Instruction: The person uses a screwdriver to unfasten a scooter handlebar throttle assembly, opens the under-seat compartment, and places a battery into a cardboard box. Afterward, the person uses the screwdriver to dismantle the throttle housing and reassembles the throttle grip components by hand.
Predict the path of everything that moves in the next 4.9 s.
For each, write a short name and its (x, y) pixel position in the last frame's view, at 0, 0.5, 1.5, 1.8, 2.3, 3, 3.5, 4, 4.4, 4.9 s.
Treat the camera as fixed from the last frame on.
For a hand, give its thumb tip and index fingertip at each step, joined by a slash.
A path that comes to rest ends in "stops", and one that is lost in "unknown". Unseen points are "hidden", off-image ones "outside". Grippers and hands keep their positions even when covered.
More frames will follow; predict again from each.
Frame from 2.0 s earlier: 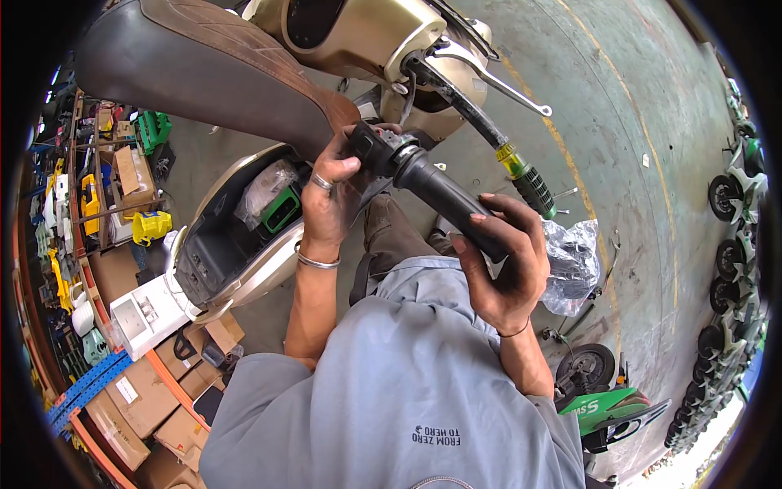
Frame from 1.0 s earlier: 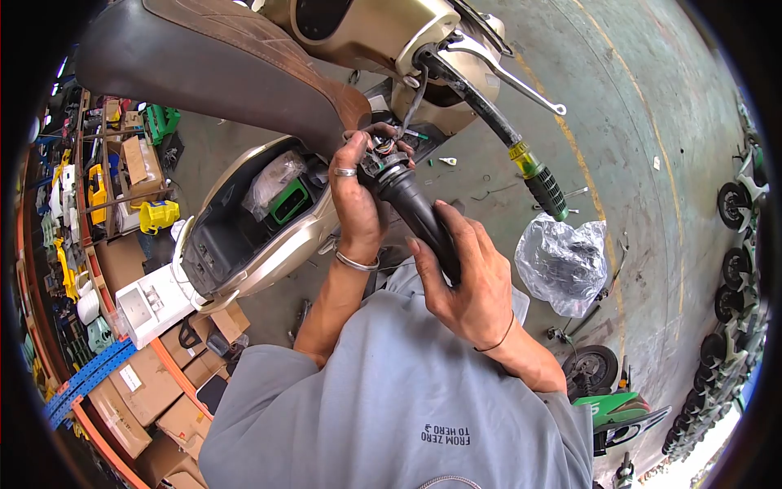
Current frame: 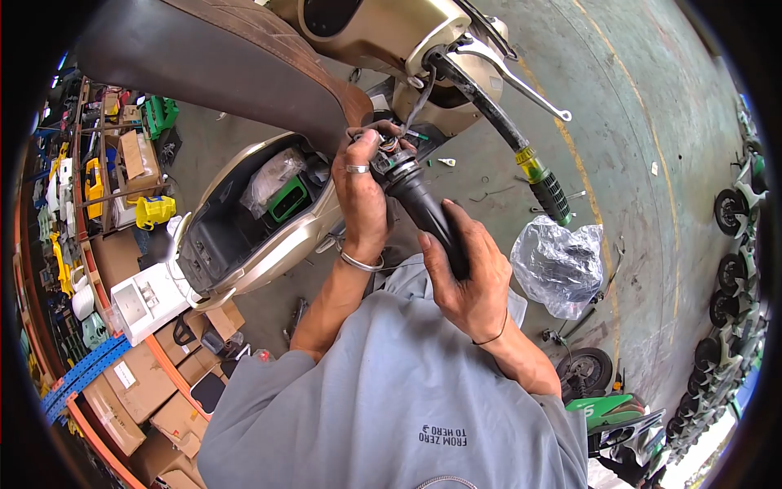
black rubber throttle grip: (430, 218) (429, 216) (438, 223) (454, 236) (442, 228) (435, 218) (434, 214) (432, 213) stops
left hand: (365, 132)/(376, 144) (364, 131)/(382, 134) (374, 126)/(386, 133) (350, 116)/(363, 131) (359, 119)/(370, 133) (364, 125)/(380, 128) stops
right hand: (427, 241)/(448, 202) (426, 237)/(447, 199) (435, 251)/(458, 208) (450, 262)/(473, 223) (437, 253)/(461, 211) (432, 243)/(457, 202) (430, 240)/(454, 199) (427, 234)/(449, 195) stops

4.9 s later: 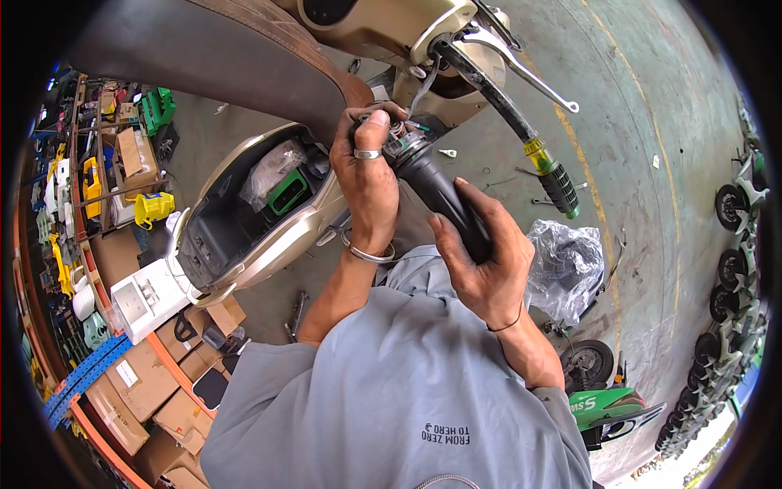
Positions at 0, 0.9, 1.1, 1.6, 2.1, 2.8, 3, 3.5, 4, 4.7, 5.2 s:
black rubber throttle grip: (445, 199) (448, 196) (463, 180) (482, 183) (486, 177) (486, 172) (484, 171) (486, 171) (486, 174) (480, 173) (463, 183)
black throttle switch housing: (402, 138) (408, 136) (407, 112) (442, 99) (450, 96) (451, 95) (449, 94) (450, 97) (449, 99) (447, 100) (432, 97)
left hand: (370, 117)/(391, 115) (374, 106)/(390, 108) (362, 98)/(385, 81) (421, 104)/(420, 79) (451, 86)/(431, 80) (453, 83)/(431, 80) (453, 82)/(430, 78) (454, 83)/(431, 81) (450, 83)/(432, 84) (446, 79)/(429, 85) (395, 93)/(413, 88)
right hand: (436, 223)/(461, 181) (439, 220)/(465, 180) (468, 202)/(476, 180) (516, 177)/(472, 176) (522, 170)/(471, 166) (521, 165)/(471, 158) (517, 164)/(469, 162) (517, 162)/(468, 155) (516, 160)/(463, 156) (513, 158)/(459, 159) (476, 170)/(458, 166)

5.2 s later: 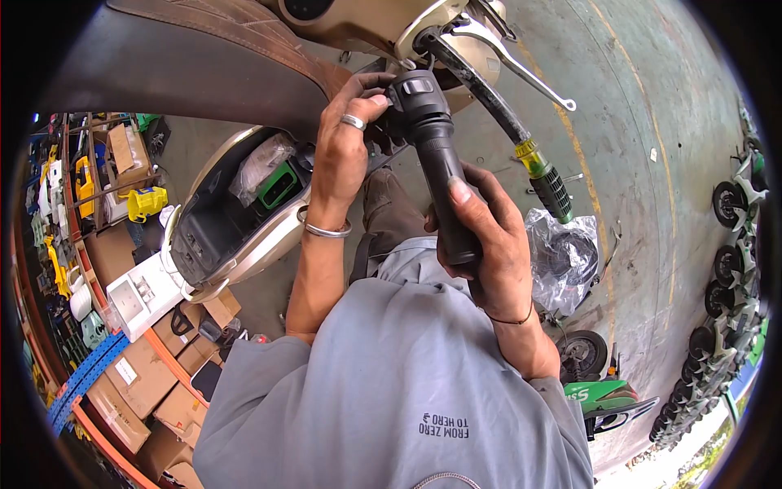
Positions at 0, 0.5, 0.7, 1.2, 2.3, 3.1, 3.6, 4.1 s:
black rubber throttle grip: (447, 193) (424, 200) (412, 201) (393, 204) stops
black throttle switch housing: (415, 99) (394, 122) (388, 127) (393, 126) (381, 133) stops
left hand: (375, 95)/(396, 88) (349, 98)/(388, 105) (351, 108)/(385, 109) (356, 123)/(403, 117) (344, 127)/(378, 125) stops
right hand: (460, 182)/(444, 173) (412, 227)/(442, 173) (398, 240)/(424, 178) (365, 252)/(405, 189) (376, 265)/(409, 212) (371, 264)/(403, 205) (372, 258)/(409, 204) (375, 254)/(406, 205)

